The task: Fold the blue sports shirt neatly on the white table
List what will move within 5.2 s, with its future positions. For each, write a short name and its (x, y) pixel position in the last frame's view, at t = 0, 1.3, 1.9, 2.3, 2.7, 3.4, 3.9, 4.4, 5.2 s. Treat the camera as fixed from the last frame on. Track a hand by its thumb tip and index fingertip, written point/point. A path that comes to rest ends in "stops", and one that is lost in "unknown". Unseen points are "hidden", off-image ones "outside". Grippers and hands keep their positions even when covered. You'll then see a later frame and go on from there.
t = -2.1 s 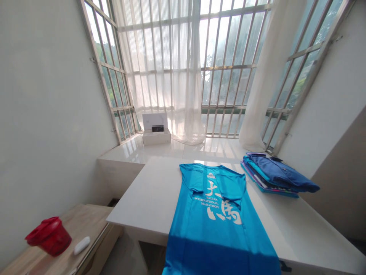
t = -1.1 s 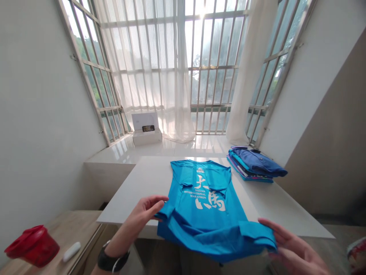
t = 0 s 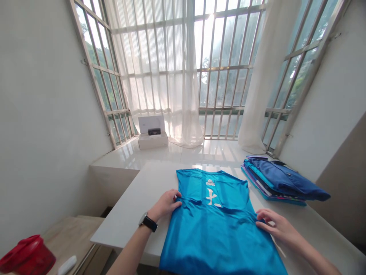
blue sports shirt: (216, 223) (215, 220) (213, 217) (211, 210) stops
left hand: (181, 204)/(182, 201) (182, 200)/(182, 202) (193, 205)/(193, 195) (197, 206)/(194, 191) (199, 211)/(196, 191) unknown
right hand: (255, 222)/(258, 224) (254, 214)/(261, 220) (237, 218)/(235, 206) (223, 213)/(225, 199) (225, 218)/(231, 202) (225, 221)/(232, 205) stops

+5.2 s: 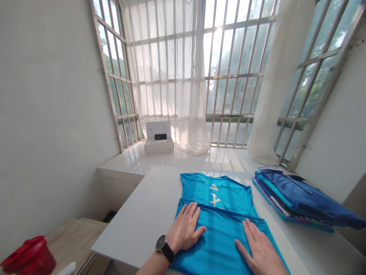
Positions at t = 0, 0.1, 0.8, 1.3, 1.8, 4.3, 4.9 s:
blue sports shirt: (220, 225) (220, 225) (220, 225) (220, 225) (220, 225) outside (214, 248)

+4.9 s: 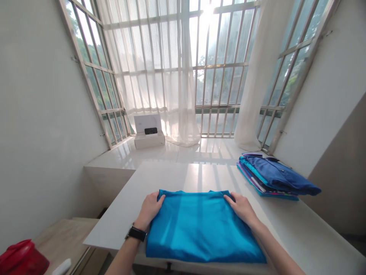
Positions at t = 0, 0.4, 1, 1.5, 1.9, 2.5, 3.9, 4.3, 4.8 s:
blue sports shirt: (201, 226) (199, 224) (199, 216) (193, 204) (199, 202) (207, 194) (208, 191) (210, 190) (206, 194)
left hand: (164, 194)/(162, 201) (163, 194)/(161, 196) (184, 220)/(184, 198) (190, 223)/(188, 205) (196, 219)/(196, 208) (206, 212)/(206, 195) (195, 199)/(195, 200) (201, 209)/(200, 204) (203, 233)/(203, 230)
right hand: (225, 195)/(230, 203) (227, 195)/(229, 200) (211, 219)/(214, 202) (199, 197)/(201, 186) (203, 203)/(198, 188) (202, 204)/(202, 193) (201, 205)/(198, 200) (201, 197)/(201, 201) (206, 190)/(212, 197)

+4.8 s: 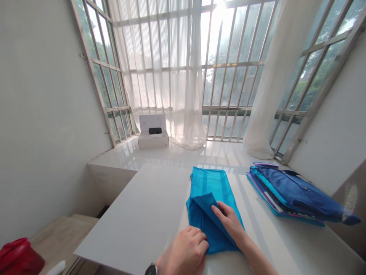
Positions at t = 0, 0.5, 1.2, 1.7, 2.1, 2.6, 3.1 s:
left hand: (206, 257)/(206, 254) (207, 248)/(207, 244) (208, 243)/(211, 238) (208, 227)/(209, 227) (205, 224)/(206, 224) (181, 200)/(185, 199) (191, 233)/(197, 224)
right hand: (211, 206)/(218, 214) (215, 204)/(221, 210) (215, 204)/(214, 205) (219, 201)/(222, 207) (223, 200)/(225, 206) (227, 223)/(220, 215) (208, 261)/(211, 233)

